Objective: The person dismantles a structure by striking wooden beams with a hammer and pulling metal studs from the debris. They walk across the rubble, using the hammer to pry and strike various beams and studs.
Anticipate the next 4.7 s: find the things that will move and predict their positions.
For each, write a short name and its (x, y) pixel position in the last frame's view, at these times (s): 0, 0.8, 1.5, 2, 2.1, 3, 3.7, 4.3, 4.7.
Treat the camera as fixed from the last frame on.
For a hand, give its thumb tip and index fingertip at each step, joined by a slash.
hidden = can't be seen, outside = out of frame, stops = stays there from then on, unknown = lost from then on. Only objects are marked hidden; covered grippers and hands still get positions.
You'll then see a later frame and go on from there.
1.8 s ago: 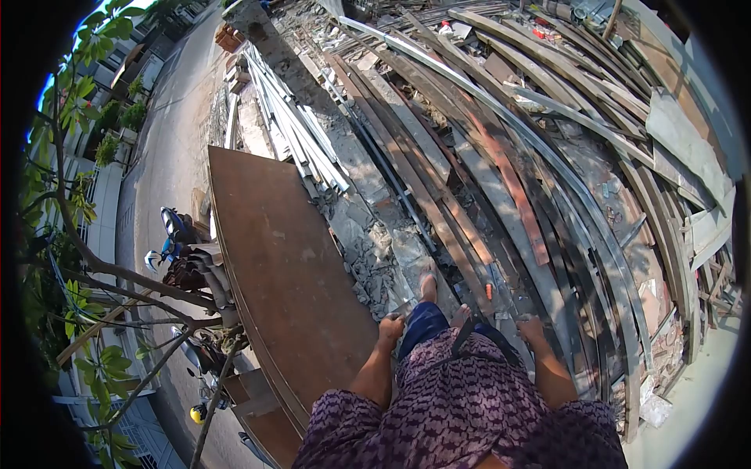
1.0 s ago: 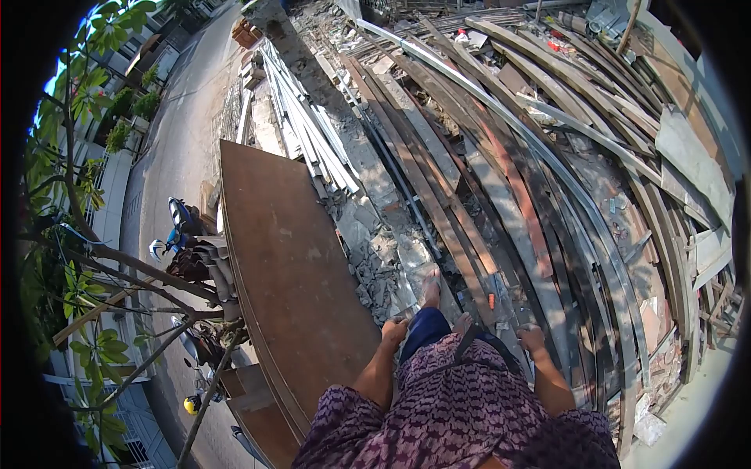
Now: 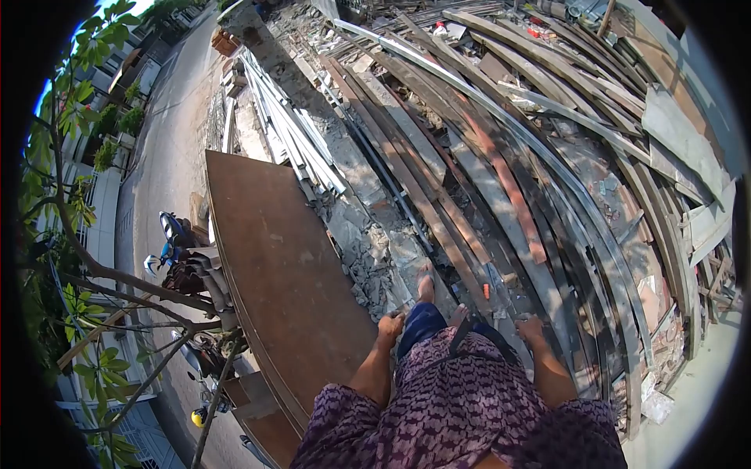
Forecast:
left hand: (404, 312)/(403, 313) (398, 310)/(397, 307) (409, 270)/(413, 269) (426, 260)/(427, 263) (431, 262)/(430, 264) (427, 292)/(425, 295) (441, 288)/(441, 286) (435, 279)/(437, 277) (435, 275)/(441, 271)
right hand: (516, 320)/(517, 316) (513, 328)/(516, 329) (493, 373)/(490, 375) (479, 369)/(478, 368) (477, 373)/(476, 373) (504, 371)/(503, 369) (505, 379)/(504, 379) (499, 373)/(500, 372) (496, 375)/(497, 373)

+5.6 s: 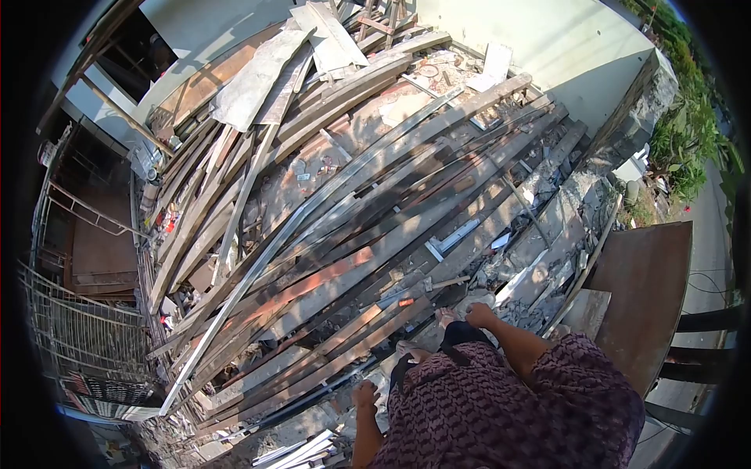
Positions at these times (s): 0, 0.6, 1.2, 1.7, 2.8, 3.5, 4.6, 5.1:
left hand: (371, 381)/(370, 378) (365, 380)/(366, 379) (357, 390)/(360, 389) (354, 391)/(356, 391) (357, 354)/(358, 353) (415, 276)/(414, 275) (452, 205)/(450, 208) (488, 187)/(485, 193)
right hand: (467, 315)/(468, 311) (461, 319)/(463, 315) (447, 320)/(447, 316) (440, 323)/(439, 318) (498, 330)/(500, 331) (550, 281)/(550, 281) (552, 192)/(552, 194) (536, 139)/(534, 141)

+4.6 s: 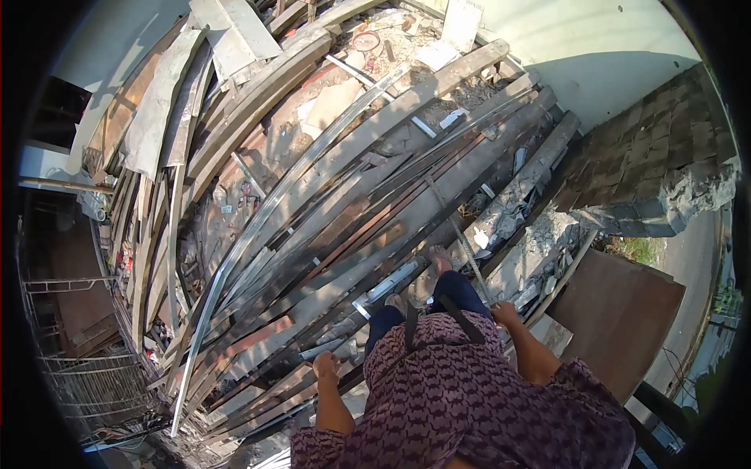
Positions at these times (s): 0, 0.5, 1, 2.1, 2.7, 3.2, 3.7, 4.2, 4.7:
left hand: (334, 350)/(334, 348) (372, 347)/(372, 345) (376, 395)/(380, 392) (355, 381)/(359, 378) (363, 384)/(366, 382) (356, 382)/(361, 379) (364, 381)/(367, 378) (360, 381)/(362, 378) (356, 378)/(359, 375)
right hand: (491, 306)/(493, 301) (485, 220)/(482, 218) (428, 285)/(429, 280) (455, 263)/(453, 262) (429, 275)/(427, 271) (430, 274)/(429, 272) (425, 271)/(424, 269) (436, 270)/(436, 265) (435, 276)/(435, 270)

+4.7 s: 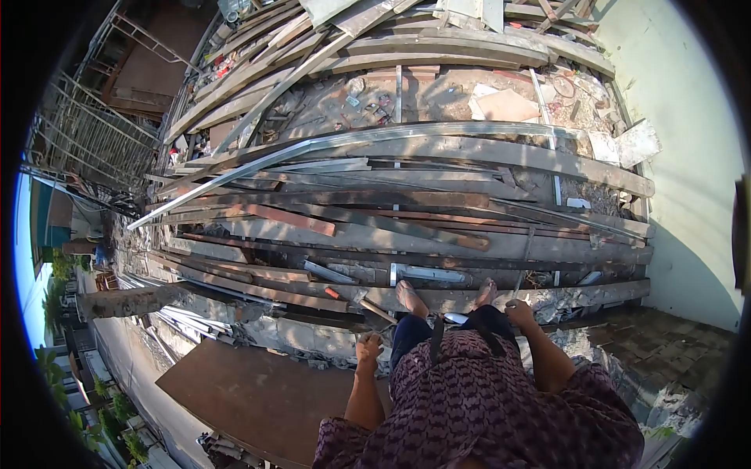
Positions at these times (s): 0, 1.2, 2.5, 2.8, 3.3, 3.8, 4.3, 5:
hammer with wooden handle: (373, 307) (373, 307) (365, 301) (379, 297) (487, 288) (540, 338) (570, 329) (615, 219)
chisel with orange handle: (331, 292) (331, 292) (331, 287) (342, 275) (379, 311) (423, 295) (458, 285) (496, 189)
left hand: (376, 331)/(376, 329) (377, 322)/(378, 322) (336, 288)/(328, 289) (348, 276)/(343, 276) (382, 314)/(381, 312) (431, 298)/(424, 299) (467, 286)/(457, 290) (504, 188)/(497, 196)
right hand: (506, 307)/(508, 302) (506, 310)/(507, 306) (371, 306)/(374, 304) (379, 302)/(384, 300) (482, 292)/(490, 294) (533, 345)/(536, 352) (565, 337)/(566, 343) (613, 231)/(612, 234)

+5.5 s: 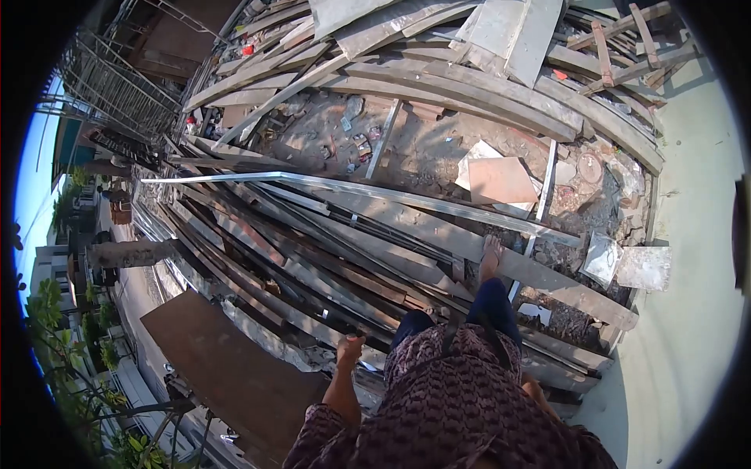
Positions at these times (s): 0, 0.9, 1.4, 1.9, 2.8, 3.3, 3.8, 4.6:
hammer with wooden handle: hidden hidden hidden hidden (388, 137) (294, 140) (299, 140) (272, 135)
chisel with orange handle: (353, 339) (411, 340) (350, 269) (373, 318) (328, 300) (283, 251) (294, 231) (286, 237)
left hand: (365, 334)/(361, 342) (420, 328)/(421, 337) (355, 261)/(358, 266) (370, 309)/(373, 314) (331, 288)/(330, 289) (285, 242)/(286, 248) (295, 228)/(295, 232) (286, 234)/(288, 237)
right hand: (512, 374)/(515, 377) (554, 240)/(558, 240) (515, 186)/(520, 188) (426, 146)/(433, 143) (389, 141)/(395, 140) (297, 145)/(305, 144) (303, 143)/(305, 142) (278, 142)/(279, 139)

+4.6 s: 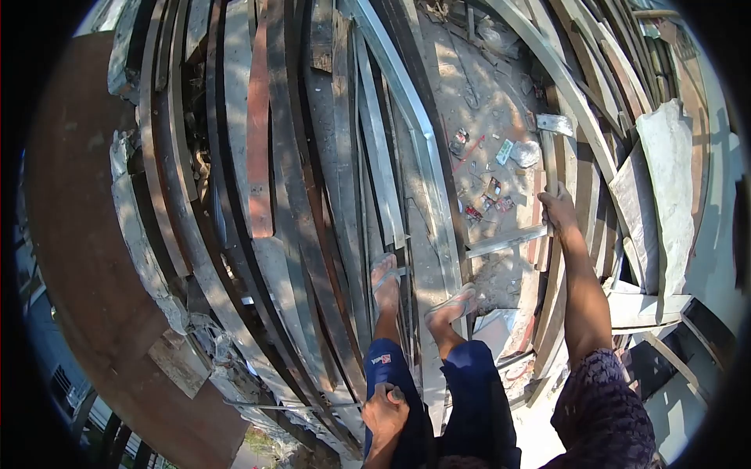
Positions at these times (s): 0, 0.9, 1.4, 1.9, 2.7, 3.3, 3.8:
hammer with wooden handle: (553, 164) (493, 208) (481, 307) (458, 382) (470, 352) (470, 356) (480, 352)
chisel with orange handle: (394, 396) (393, 392) (409, 393) (428, 389) (462, 285) (467, 284) (482, 265)
long bent silver metal stud: (425, 135) (425, 135) (425, 135) (425, 135) (491, 323) (495, 318) (501, 301)
left hand: (396, 387)/(391, 390) (401, 384)/(394, 386) (414, 385)/(409, 387) (428, 386)/(428, 387) (459, 284)/(474, 279) (465, 285)/(477, 277) (476, 270)/(477, 264)
right hand: (541, 191)/(545, 189) (491, 247)/(485, 237) (481, 328)/(482, 323) (453, 378)/(451, 373) (475, 340)/(472, 340) (476, 348)/(469, 344) (484, 334)/(480, 335)

